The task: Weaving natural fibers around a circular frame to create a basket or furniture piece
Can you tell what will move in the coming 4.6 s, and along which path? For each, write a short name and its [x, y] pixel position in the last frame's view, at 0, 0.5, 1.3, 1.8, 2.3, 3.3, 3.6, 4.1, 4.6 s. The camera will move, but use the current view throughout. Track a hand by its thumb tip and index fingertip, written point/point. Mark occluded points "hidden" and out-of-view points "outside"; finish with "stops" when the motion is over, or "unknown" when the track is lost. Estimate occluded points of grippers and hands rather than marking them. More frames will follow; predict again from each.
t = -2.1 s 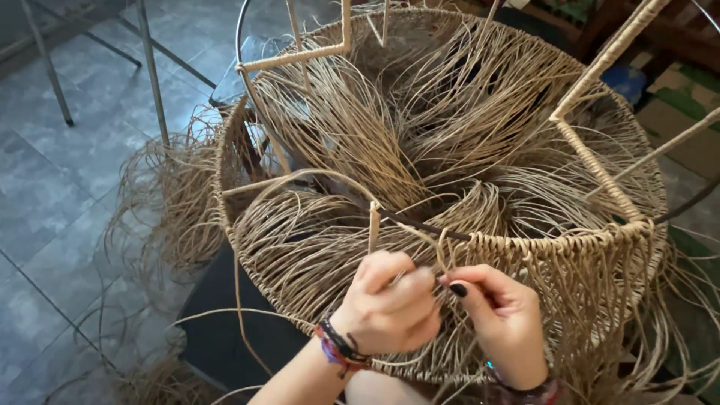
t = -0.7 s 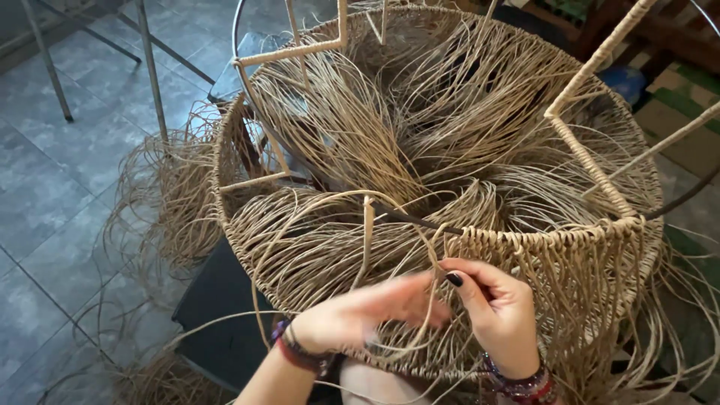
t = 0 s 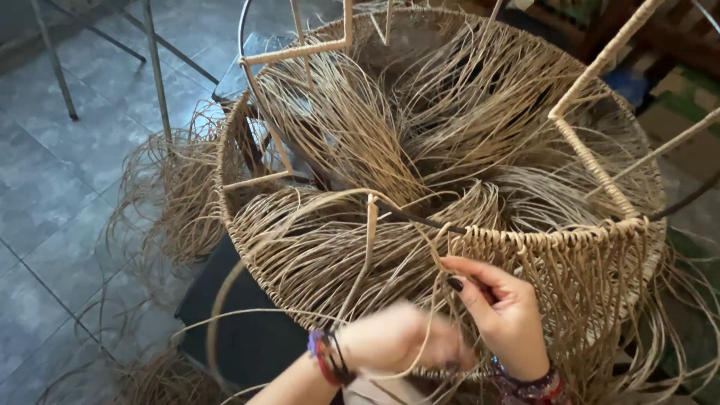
folded tan fiber strand: [436, 263] [441, 264] [438, 269] [438, 264] [440, 264] [439, 266] [440, 265] [436, 265] [452, 251]
left hand: [458, 356]/[470, 365] [454, 369]/[462, 369] [447, 281]/[452, 306] [447, 320]/[433, 331] [444, 375]/[448, 381] [446, 346]/[431, 363] [448, 333]/[442, 354] [446, 330]/[457, 296] [451, 197]/[449, 204]
right hand: [461, 283]/[447, 262] [462, 279]/[449, 265] [455, 280]/[443, 263] [461, 279]/[447, 260] [459, 279]/[445, 263] [458, 280]/[446, 260] [457, 279]/[444, 263] [457, 276]/[441, 261] [461, 279]/[458, 272]

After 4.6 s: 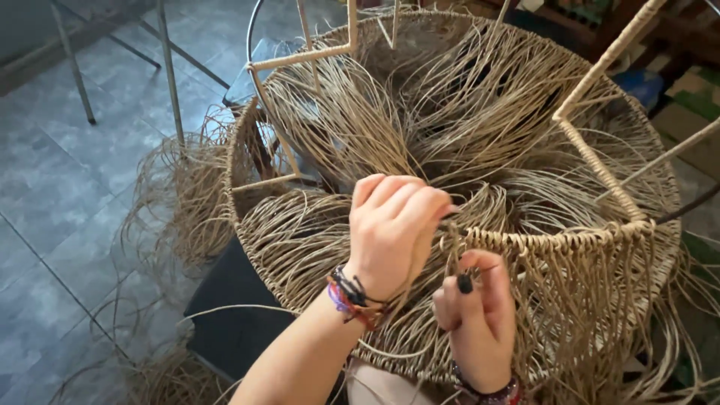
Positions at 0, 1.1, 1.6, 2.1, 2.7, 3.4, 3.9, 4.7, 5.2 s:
folded tan fiber strand: [452, 252] [447, 265] [448, 271] [453, 277] [469, 272] hidden hidden hidden hidden
left hand: [449, 197]/[447, 205] [411, 309]/[425, 309] [433, 243]/[443, 259] [434, 243]/[445, 236] [457, 314]/[469, 310] outside outside outside outside
right hand: [461, 280]/[458, 273] [444, 287]/[430, 302] [427, 340]/[432, 333] [431, 353]/[433, 350] [431, 379]/[450, 396] outside outside outside outside

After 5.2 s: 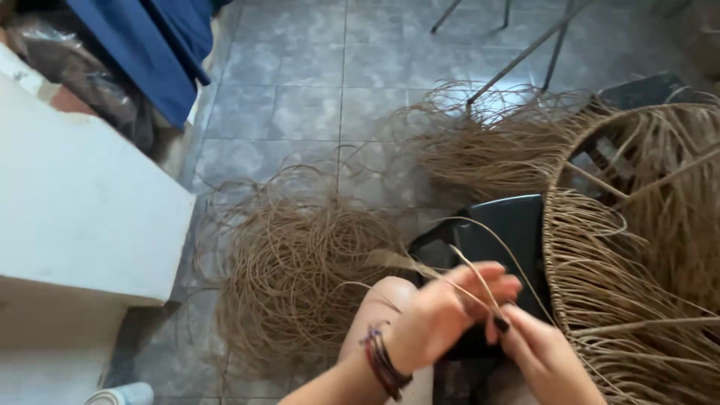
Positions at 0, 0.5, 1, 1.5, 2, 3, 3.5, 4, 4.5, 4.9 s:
long tan fiber strand: [467, 292] [507, 312] [526, 316] [540, 318] [530, 270] [593, 316] [569, 314] [567, 337] [567, 293] [584, 348]
left hand: [464, 303]/[500, 270] [511, 300]/[526, 317] [528, 345]/[544, 312] [521, 289]/[539, 266] [553, 306]/[554, 331] outside [552, 374]/[597, 357] [517, 286]/[537, 272] [537, 359]/[580, 342] [562, 385]/[552, 404]
right hand: [501, 326]/[493, 338] [527, 338]/[518, 358] [565, 326]/[550, 339] [578, 355]/[572, 376] [590, 369]/[571, 379] [648, 351]/[638, 361] [623, 369]/[615, 388] [601, 368]/[599, 392] [604, 321]/[606, 350] [617, 306]/[598, 309]

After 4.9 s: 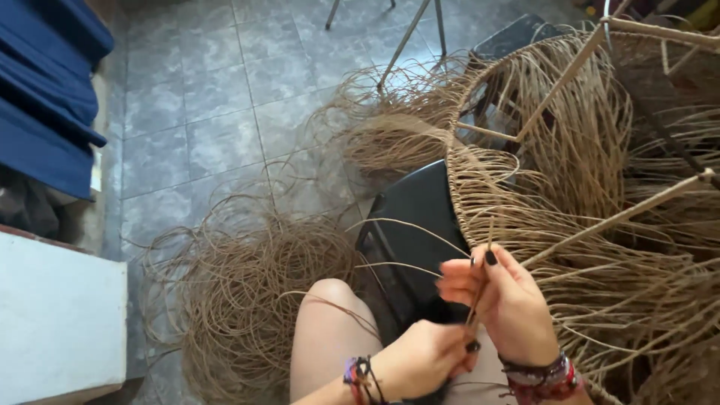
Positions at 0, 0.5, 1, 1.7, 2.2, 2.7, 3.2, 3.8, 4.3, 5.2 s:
long tan fiber strand: [475, 304] [419, 243] [482, 285] [483, 297] [545, 334] [589, 367] [604, 375] [606, 373] [615, 375] [638, 368]
left hand: [467, 343]/[461, 363] [441, 250]/[449, 270] [454, 308]/[468, 296] [478, 277]/[498, 280] [455, 283]/[449, 298] [502, 321]/[482, 327] [505, 325]/[503, 340] [474, 307]/[472, 309] [491, 312]/[480, 321] [551, 326]/[546, 326]
right hand: [490, 257]/[476, 265] [468, 296]/[456, 287] [488, 272]/[469, 284] [496, 315]/[481, 327] [657, 404]/outside outside outside outside outside outside

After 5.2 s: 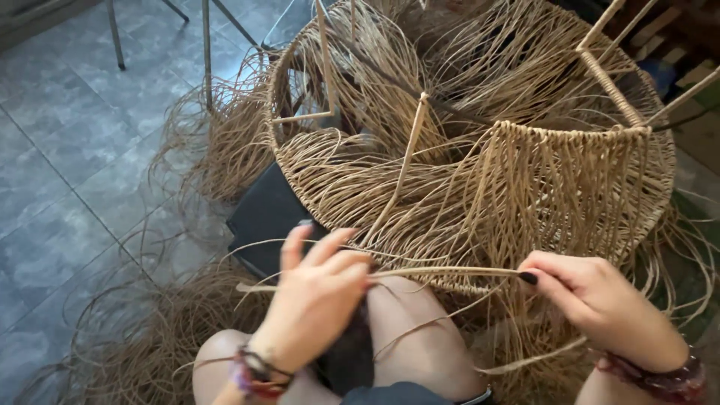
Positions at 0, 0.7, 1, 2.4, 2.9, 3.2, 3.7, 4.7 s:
long tan fiber strand: [444, 271] [438, 282] [439, 263] [478, 147] [474, 139] [475, 137] [463, 148] [459, 165]
left hand: [368, 278]/[366, 279] [435, 304]/[428, 249] [387, 259]/[390, 258] [446, 154]/[445, 152] [479, 130]/[478, 134] [477, 107]/[477, 102] [433, 170]/[427, 194] [468, 181]/[460, 196]
right hand: [529, 278]/[520, 287] [450, 290]/[448, 292] [493, 275]/[484, 279] [463, 187]/[506, 132] [469, 182]/[476, 186] [480, 169]/[472, 163] [473, 178]/[463, 175] [472, 177]/[463, 174]

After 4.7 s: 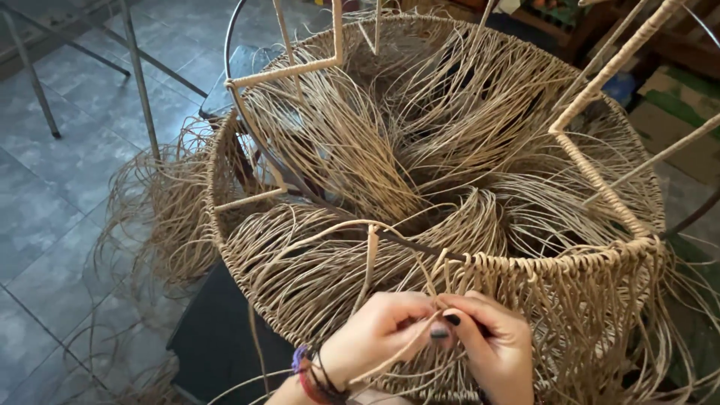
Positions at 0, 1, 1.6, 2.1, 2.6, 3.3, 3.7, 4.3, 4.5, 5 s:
long tan fiber strand: [434, 295] [436, 298] [436, 290] [437, 289] [438, 285] [439, 287] [437, 286] [450, 287] [458, 263] [472, 270]
left hand: [448, 328]/[441, 341] [439, 399]/[423, 398] [428, 366]/[436, 378] [444, 399]/outside [444, 376]/outside [443, 322]/[441, 336] [445, 368]/[423, 385] [427, 318]/[437, 281] [446, 300]/[462, 301] [455, 177]/[442, 221]
right hand: [453, 311]/[441, 301] [452, 305]/[438, 297] [453, 303]/[439, 293] [455, 303]/[439, 292] [457, 304]/[442, 291] [453, 302]/[441, 288] [452, 303]/[439, 289] [456, 314]/[437, 305] [459, 316]/[447, 287] [473, 300]/[467, 293]

